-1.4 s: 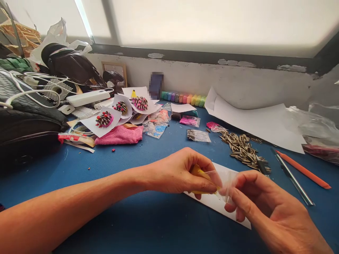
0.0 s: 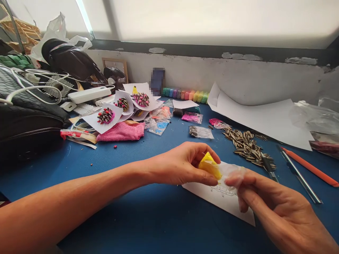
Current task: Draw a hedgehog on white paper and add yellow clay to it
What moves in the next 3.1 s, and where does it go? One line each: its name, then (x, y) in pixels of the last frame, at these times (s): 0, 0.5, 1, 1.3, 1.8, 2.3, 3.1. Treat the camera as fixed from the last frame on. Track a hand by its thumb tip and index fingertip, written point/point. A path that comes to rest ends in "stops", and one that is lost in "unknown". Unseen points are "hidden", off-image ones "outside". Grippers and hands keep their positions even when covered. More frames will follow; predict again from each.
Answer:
clear plastic bag of yellow clay: (218, 171) (218, 174) (219, 175) (224, 173) (220, 175) (220, 178) (223, 176)
left hand: (222, 186)/(221, 169) (221, 189)/(219, 174) (239, 182)/(223, 182) (238, 183)/(222, 174) (223, 184)/(221, 174) (227, 186)/(224, 180) (226, 181)/(224, 167)
right hand: (233, 184)/(226, 191) (227, 189)/(227, 197) (233, 186)/(230, 182) (239, 181)/(228, 174) (229, 188)/(221, 172) (227, 189)/(223, 182) (233, 185)/(233, 187)

